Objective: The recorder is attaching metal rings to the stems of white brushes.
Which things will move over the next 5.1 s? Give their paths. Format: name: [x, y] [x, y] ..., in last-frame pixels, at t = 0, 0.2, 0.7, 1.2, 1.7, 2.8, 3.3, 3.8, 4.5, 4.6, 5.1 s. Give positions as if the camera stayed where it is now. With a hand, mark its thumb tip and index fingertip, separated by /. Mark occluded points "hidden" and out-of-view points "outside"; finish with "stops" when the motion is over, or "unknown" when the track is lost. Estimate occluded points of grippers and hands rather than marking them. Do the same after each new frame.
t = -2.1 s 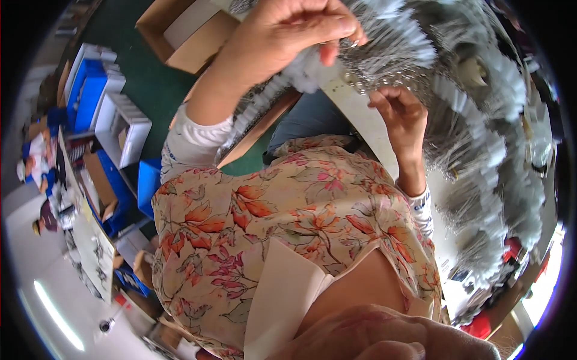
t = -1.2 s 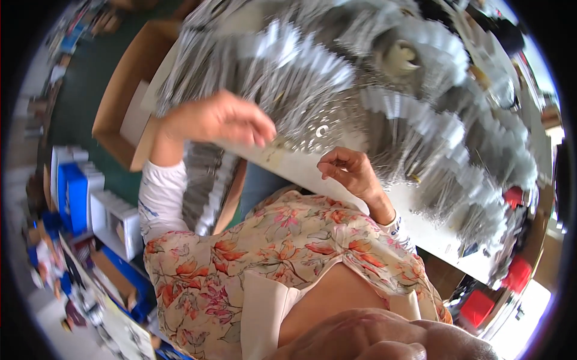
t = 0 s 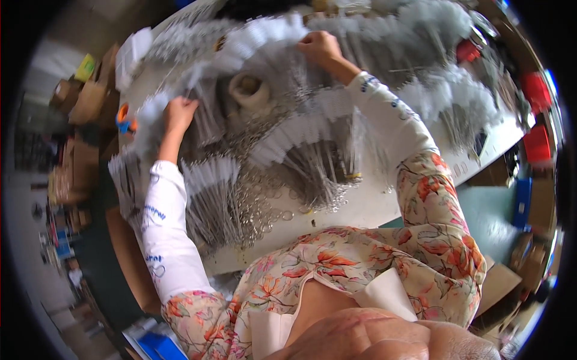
bunch of white wire brushes: hidden hidden [164, 142] [167, 199] [185, 226] [216, 138] [298, 161] [434, 135] [337, 241] [338, 249] [385, 211]
left hand: [194, 100]/[187, 104] [184, 106]/[181, 112] [162, 164]/[160, 153] [175, 223]/[179, 210] [195, 241]/[206, 236] [238, 150]/[233, 141] [269, 149]/[256, 136] [386, 129]/[387, 131] [319, 250]/[315, 240] [317, 265]/[312, 254] [286, 211]/[284, 209]
right hand: [297, 45]/[301, 42] [337, 7]/[332, 8] [389, 37]/[393, 34] [374, 0]/[370, 1] [350, 37]/[357, 35] [216, 152]/[206, 154] [238, 72]/[232, 88] [414, 144]/[388, 139] [322, 245]/[324, 246] [317, 251]/[321, 256] [341, 217]/[343, 215]

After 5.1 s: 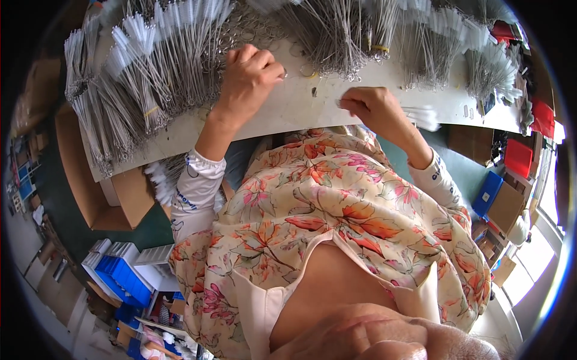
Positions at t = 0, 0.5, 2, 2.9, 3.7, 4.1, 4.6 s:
bunch of white wire brushes: [397, 113] [351, 115] [336, 96] [316, 98] stops
metal split ring: [282, 74] [312, 78] [267, 90] [249, 101] stops
bunch of white wire brushes: hidden hidden hidden [89, 51] [94, 100] [79, 89] [103, 71]
left hand: [279, 76]/[278, 71] [301, 70]/[303, 63] [231, 48]/[223, 32] [117, 60]/[119, 58] [106, 116]/[108, 117] [92, 99]/[93, 91] [115, 86]/[125, 73]
right hand: [351, 101]/[352, 101] [320, 95]/[313, 96] [277, 100]/[273, 94] outside [491, 47]/[489, 42] [493, 40]/[497, 42] unknown

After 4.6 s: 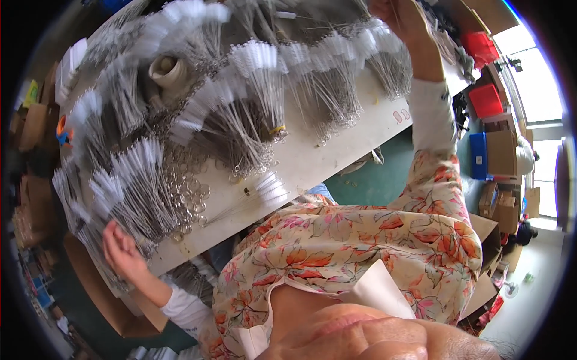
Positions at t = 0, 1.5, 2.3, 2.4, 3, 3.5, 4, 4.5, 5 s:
bunch of white wire brushes: [252, 195] [252, 195] [252, 195] [252, 195] [226, 212] [205, 215] [209, 216] [208, 221] [202, 235]
metal split ring: [204, 219] [204, 219] [204, 219] [204, 214] [191, 226] [177, 215] [180, 215] [174, 217] [156, 242]
bunch of white wire brushes: [95, 220] [239, 184] [347, 149] [316, 165] [251, 197] [208, 199] [212, 197] [212, 201] [199, 221]
left hand: [108, 231]/[111, 219] [211, 204]/[197, 203] [204, 213]/[199, 213] [207, 213]/[202, 214] [194, 218]/[194, 211] [191, 208]/[177, 194] [185, 203]/[181, 190] [171, 205]/[177, 193] [147, 223]/[157, 214]
right hand: outside [218, 190]/[214, 187] [308, 163]/[306, 160] [280, 185]/[277, 182] [227, 214]/[227, 213] [192, 199]/[194, 199] [202, 200]/[201, 197] [204, 204]/[203, 200] [202, 213]/[195, 208]

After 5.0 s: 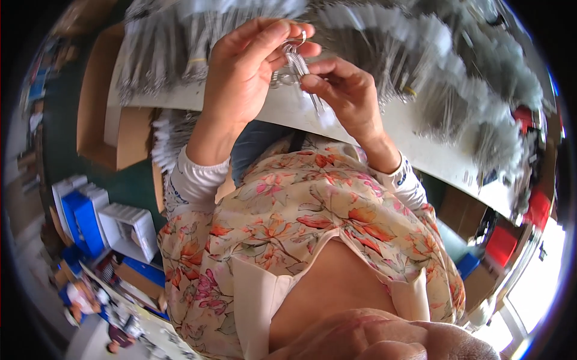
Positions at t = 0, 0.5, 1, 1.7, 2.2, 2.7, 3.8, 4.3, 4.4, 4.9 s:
bunch of white wire brushes: [314, 94] [182, 161] hidden hidden hidden hidden hidden hidden hidden hidden
metal split ring: [297, 39] [207, 130] hidden hidden hidden hidden hidden hidden hidden hidden
bunch of white wire brushes: [311, 83] [184, 160] hidden hidden hidden hidden hidden hidden hidden hidden
bunch of white wire brushes: hidden hidden hidden hidden hidden hidden hidden hidden [498, 25] [417, 168]
left hand: [271, 27]/[293, 31] [205, 131]/[208, 133] [236, 144]/[233, 137] outside outside unknown
right hand: [309, 82]/[306, 72] [299, 115]/[296, 115] [306, 111]/[303, 111] [448, 60]/[438, 54] outside [509, 29]/[505, 29] [464, 24]/[466, 27] unknown

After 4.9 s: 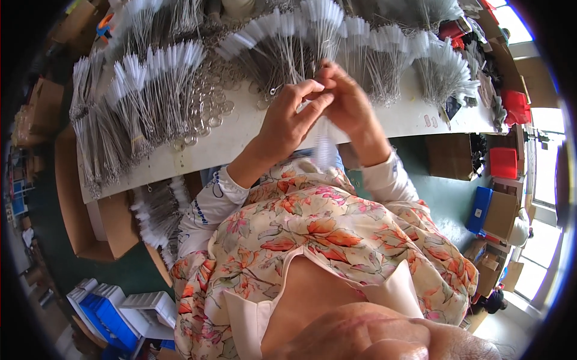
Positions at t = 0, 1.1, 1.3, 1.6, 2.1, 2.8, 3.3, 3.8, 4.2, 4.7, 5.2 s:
bunch of white wire brushes: [323, 117] [353, 123] [321, 117] [283, 120] [311, 105] [268, 120] [265, 116] [267, 129] [302, 123] [299, 123] [294, 120]
metal split ring: hidden hidden [220, 92] [239, 102] [240, 121] [233, 106] [231, 104] [226, 113] [252, 141] [250, 141] [243, 134]
bunch of white wire brushes: hidden hidden hidden hidden hidden hidden hidden hidden hidden [117, 155] [101, 127]
left hand: [318, 109]/[327, 95] [228, 112]/[225, 107] [222, 96]/[218, 99] [223, 102]/[229, 97] [232, 125]/[232, 107] [225, 115]/[221, 95] [225, 114]/[221, 94] [219, 117]/[218, 98] [148, 182]/[142, 185] [120, 157]/[116, 149] [117, 164]/[113, 147]
right hand: [339, 65]/[326, 63] [307, 122]/[305, 121] [276, 109]/[274, 110] [244, 114]/[242, 111] [254, 142]/[242, 134] [239, 99]/[236, 107] [236, 99]/[234, 105] [241, 124]/[238, 122] [265, 137]/[256, 134] [260, 139]/[252, 134] [255, 127]/[249, 120]

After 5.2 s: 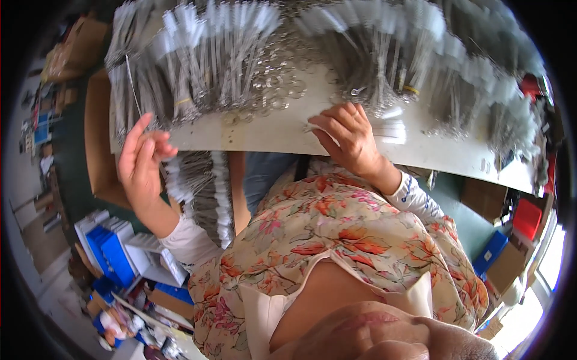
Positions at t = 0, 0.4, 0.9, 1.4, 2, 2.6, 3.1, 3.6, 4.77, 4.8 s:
bunch of white wire brushes: [133, 90] [190, 38] [157, 26] [182, 36] [198, 36] [185, 48] [251, 52] [317, 150] [463, 178] [455, 175]
left hand: [151, 137]/[147, 113] [217, 52]/[209, 56] [168, 48]/[170, 38] [179, 58]/[188, 48] [191, 57]/[203, 49] [184, 66]/[200, 62] [290, 69]/[302, 59] [362, 83]/[365, 87] [299, 123]/[288, 117] [302, 125]/[291, 120]
right hand: [322, 125]/[320, 118] [392, 49]/[398, 50] [462, 68]/[454, 63] [449, 73]/[449, 72] [478, 77]/[471, 75] [514, 114]/[516, 115] [541, 98]/[531, 89] [411, 87]/[395, 62] [424, 154]/[425, 151] [419, 152]/[420, 148]

